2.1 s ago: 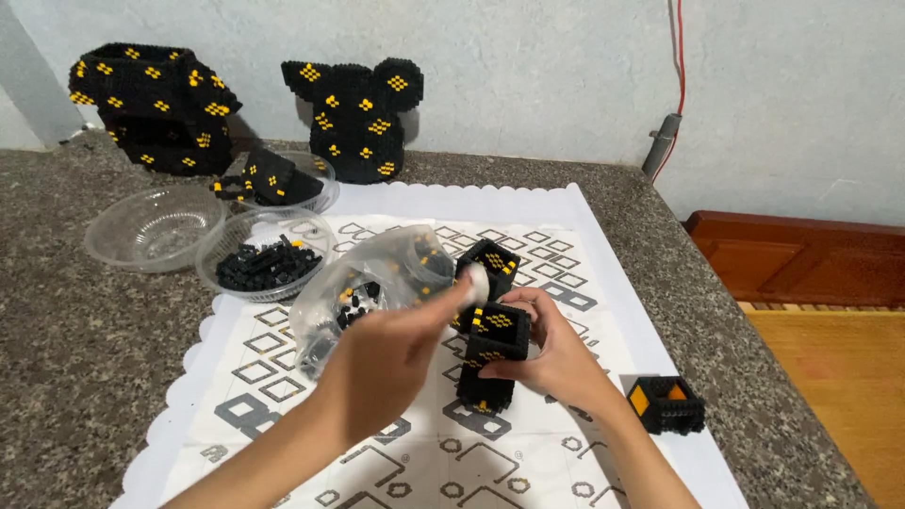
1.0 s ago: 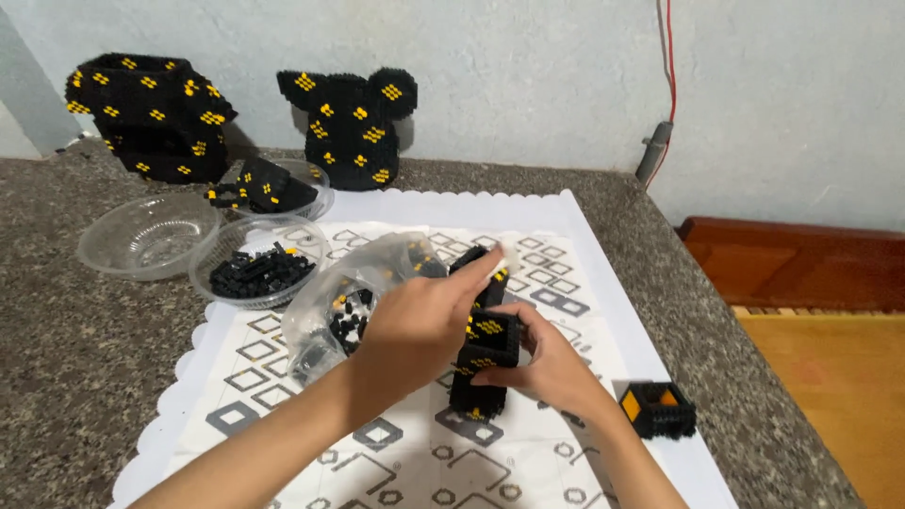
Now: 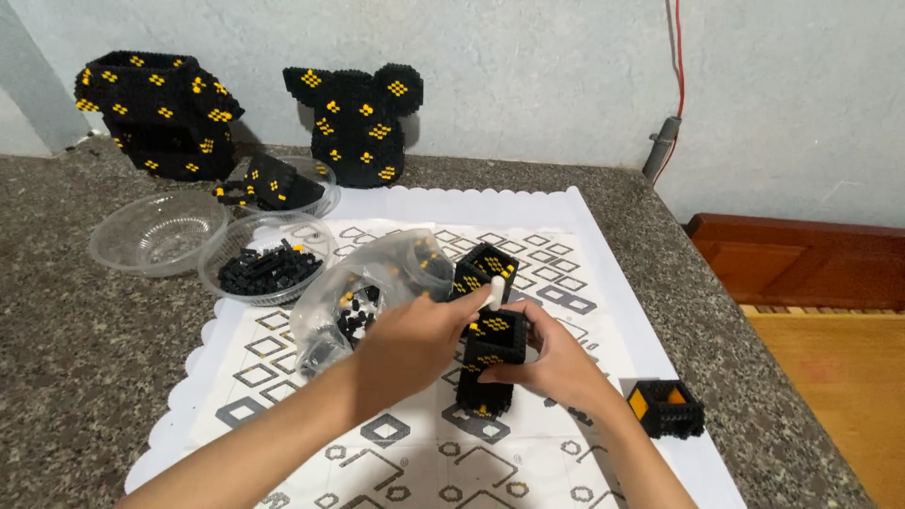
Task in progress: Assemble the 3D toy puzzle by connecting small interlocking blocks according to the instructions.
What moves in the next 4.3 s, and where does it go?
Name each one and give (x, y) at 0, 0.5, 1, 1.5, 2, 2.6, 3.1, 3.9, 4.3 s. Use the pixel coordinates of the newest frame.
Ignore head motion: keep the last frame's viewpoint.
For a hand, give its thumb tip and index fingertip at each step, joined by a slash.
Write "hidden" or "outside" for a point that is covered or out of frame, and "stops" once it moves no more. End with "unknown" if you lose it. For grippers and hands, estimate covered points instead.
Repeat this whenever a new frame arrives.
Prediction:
small white plastic hammer: (495, 294) (503, 287) (504, 251) (472, 268) (467, 310) (483, 272) (471, 279) (508, 296) (504, 329)
left hand: (465, 307)/(491, 281) (468, 295)/(498, 274) (469, 269)/(496, 243) (437, 286)/(470, 268) (408, 359)/(462, 312) (423, 323)/(469, 268) (420, 324)/(457, 280) (462, 360)/(493, 306) (453, 378)/(487, 324)

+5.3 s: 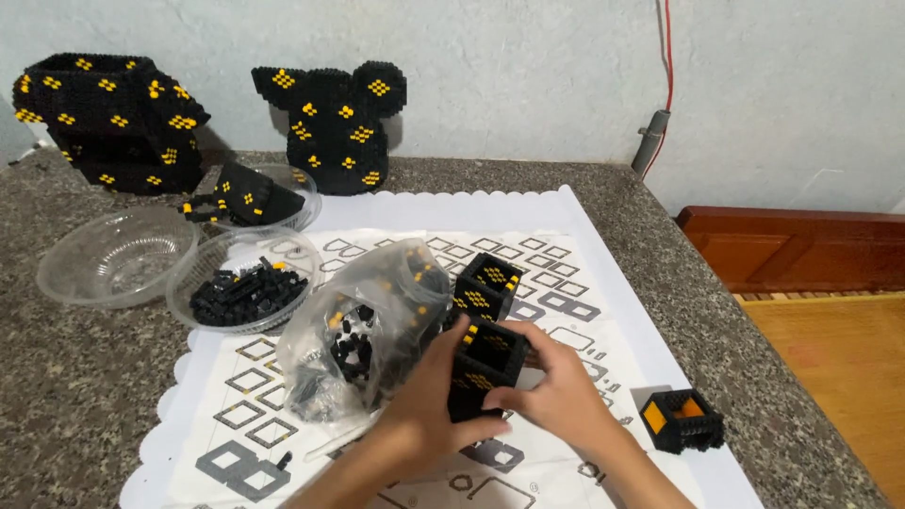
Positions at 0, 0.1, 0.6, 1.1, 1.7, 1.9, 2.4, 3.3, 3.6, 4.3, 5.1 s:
small white plastic hammer: (344, 448) hidden hidden hidden hidden hidden (381, 381) (382, 362) stops
black and yellow block leg: (486, 368) (490, 371) (469, 385) (408, 349) (414, 384) (430, 375) stops
black and yellow block leg: (485, 290) (485, 290) (485, 290) (481, 311) (503, 362) (489, 373) (457, 387) stops
clear plastic bag of blocks: (363, 328) (363, 328) (363, 328) (363, 328) (363, 328) (363, 328) (364, 309) (379, 299) stops
left hand: (506, 425)/(462, 318) (494, 386)/(470, 326) (489, 430)/(498, 368) (440, 342)/(411, 309) (446, 406)/(426, 335) (454, 393)/(420, 316) (354, 389)/(378, 357) (189, 368)/(253, 340) (236, 362)/(261, 371) (203, 374)/(215, 378) (218, 348)/(228, 350)
right hand: (489, 398)/(488, 335) (492, 381)/(489, 328) (478, 394)/(487, 331) (470, 332)/(490, 287) (500, 379)/(500, 307) (484, 385)/(487, 290) (460, 387)/(457, 356) (471, 371)/(469, 347) stops

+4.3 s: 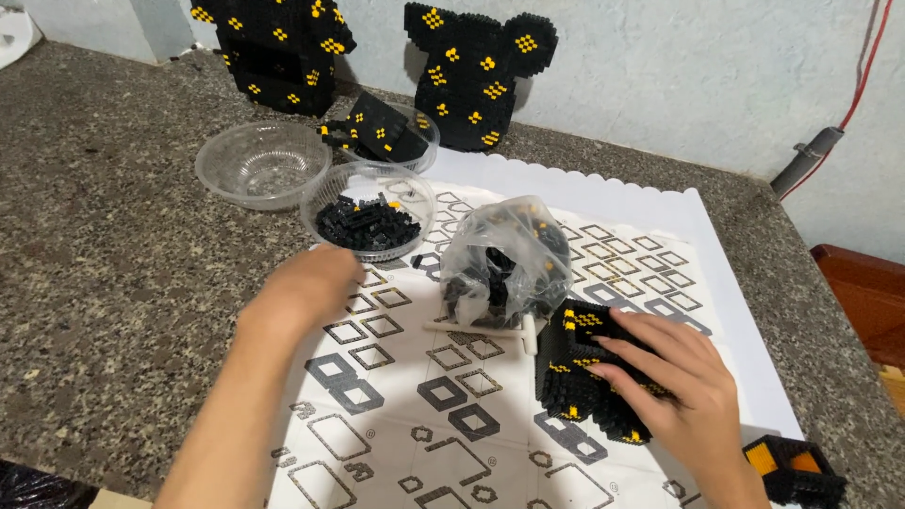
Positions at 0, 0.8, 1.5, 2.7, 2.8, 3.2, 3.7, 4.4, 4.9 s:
black and yellow block leg: (625, 389) (625, 389) (625, 389) (625, 389) (625, 389) (625, 389) (662, 386) (501, 423) (473, 378)
left hand: (321, 298)/(333, 305) (346, 277)/(350, 281) (433, 263)/(444, 245) (563, 381)/(588, 371) (541, 361)/(576, 355) (553, 372)/(577, 357) (563, 382)/(578, 377) (485, 273)/(498, 261) (435, 241)/(445, 239)
right hand: (597, 369)/(601, 342) (598, 372)/(603, 344) (601, 375)/(605, 348) (585, 377)/(608, 310) (585, 382)/(606, 314) (648, 357)/(677, 304) (655, 384)/(696, 313) (495, 441)/(523, 351) (470, 394)/(508, 302)

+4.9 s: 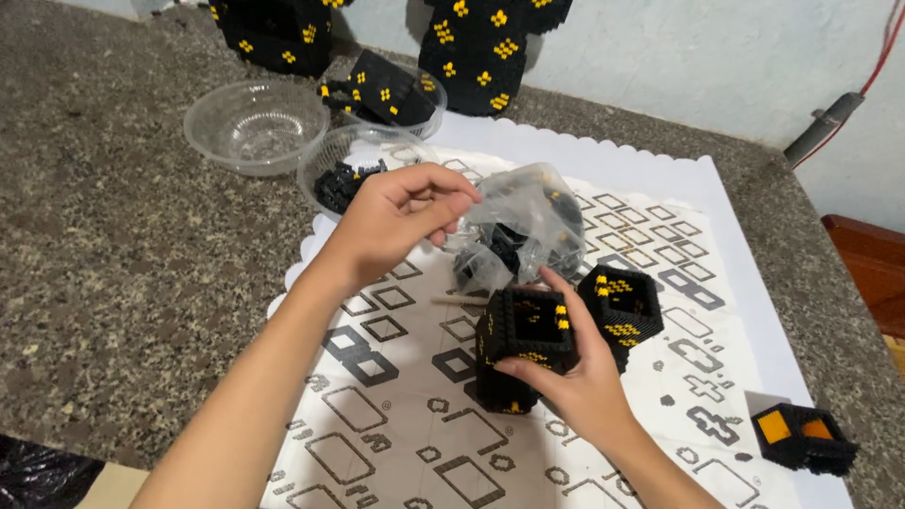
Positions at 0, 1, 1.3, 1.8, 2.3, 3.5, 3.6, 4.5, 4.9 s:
black and yellow block leg: (520, 345) (502, 345) (504, 340) (505, 342) (506, 348) (529, 329) (531, 329) (561, 340) (552, 361)
left hand: (466, 203)/(476, 201) (509, 280)/(532, 261) (505, 278)/(519, 267) (524, 290)/(538, 279) (542, 343)/(561, 331) (508, 338)/(534, 327) (509, 333)/(532, 325) (525, 335)/(536, 334) (450, 306)/(471, 288)
right hand: (501, 361)/(539, 268) (490, 372)/(531, 288) (492, 368)/(530, 288) (501, 365)/(529, 281) (499, 368)/(522, 293) (490, 363)/(555, 290) (489, 362)/(556, 292) (499, 355)/(556, 300) (492, 372)/(561, 297)

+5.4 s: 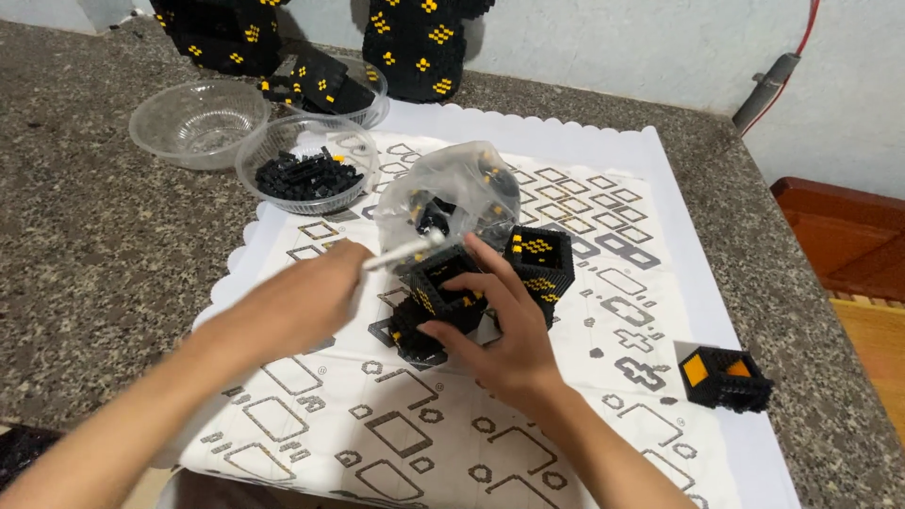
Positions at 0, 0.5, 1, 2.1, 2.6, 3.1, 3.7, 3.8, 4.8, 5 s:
small white plastic hammer: (404, 252) (387, 232) (413, 269) (423, 294) (437, 320) (459, 322) (458, 331) (452, 344) (455, 315) (451, 318)
black and yellow block leg: (440, 300) (441, 305) (440, 304) (450, 310) (444, 305) (447, 307) (442, 306) (441, 305) (456, 313) (454, 317)
left hand: (355, 281)/(357, 298) (324, 324)/(352, 270) (351, 356)/(378, 279) (359, 379)/(394, 309) (334, 436)/(417, 317) (386, 412)/(422, 328) (418, 418)/(429, 341) (401, 427)/(423, 338) (382, 416)/(430, 330) (378, 407)/(426, 332)
right hand: (431, 324)/(448, 289) (428, 329)/(453, 304) (428, 330)/(455, 304) (436, 330)/(461, 304) (438, 331)/(462, 306) (449, 327)/(459, 294) (443, 334)/(459, 301) (447, 334)/(459, 299) (447, 346)/(485, 257) (445, 351)/(484, 260)

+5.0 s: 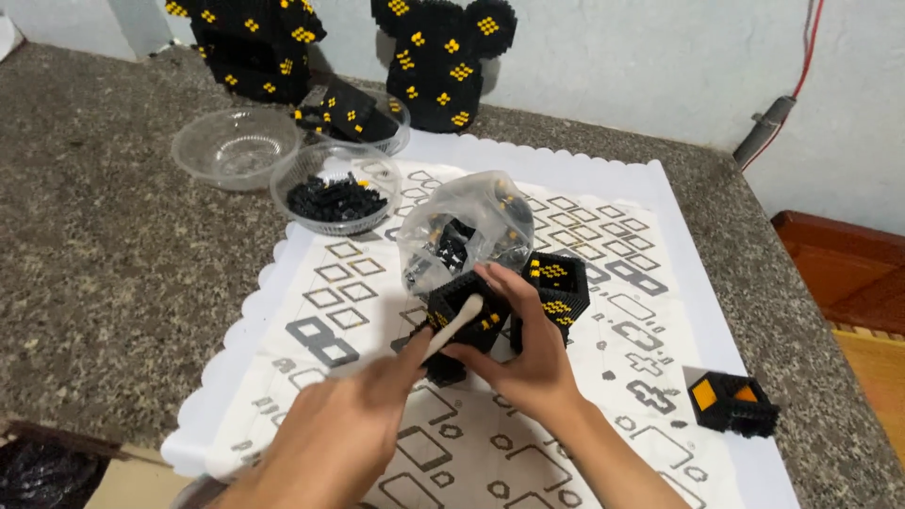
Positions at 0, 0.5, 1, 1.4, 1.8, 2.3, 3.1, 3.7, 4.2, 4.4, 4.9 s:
small white plastic hammer: (457, 322) (349, 300) hidden hidden hidden hidden hidden hidden hidden hidden hidden
black and yellow block leg: (461, 320) (464, 326) (458, 322) (465, 320) (462, 322) (463, 323) (483, 301) (489, 293) (483, 316) (489, 307) (477, 310)
clear plastic bag of blocks: (467, 230) (467, 230) (471, 215) (462, 214) (464, 221) (469, 220) (459, 202) stops
left hand: (385, 403)/(433, 335) (285, 345)/(326, 307) (416, 254)/(457, 233) (412, 252)/(444, 206) (425, 239)/(439, 225) (429, 233)/(448, 230) (460, 253)/(468, 244) (474, 292)/(484, 286) (460, 295)/(473, 291) (464, 260)/(478, 257) (461, 269)/(471, 264)
right hand: (451, 352)/(491, 268) (444, 351)/(494, 268) (437, 355)/(482, 270) (438, 353)/(483, 266) (438, 351)/(481, 266) (438, 357)/(482, 266) (447, 332)/(525, 266) (459, 323)/(504, 276) (458, 345)/(477, 278) (454, 347)/(504, 290) (459, 348)/(500, 257)

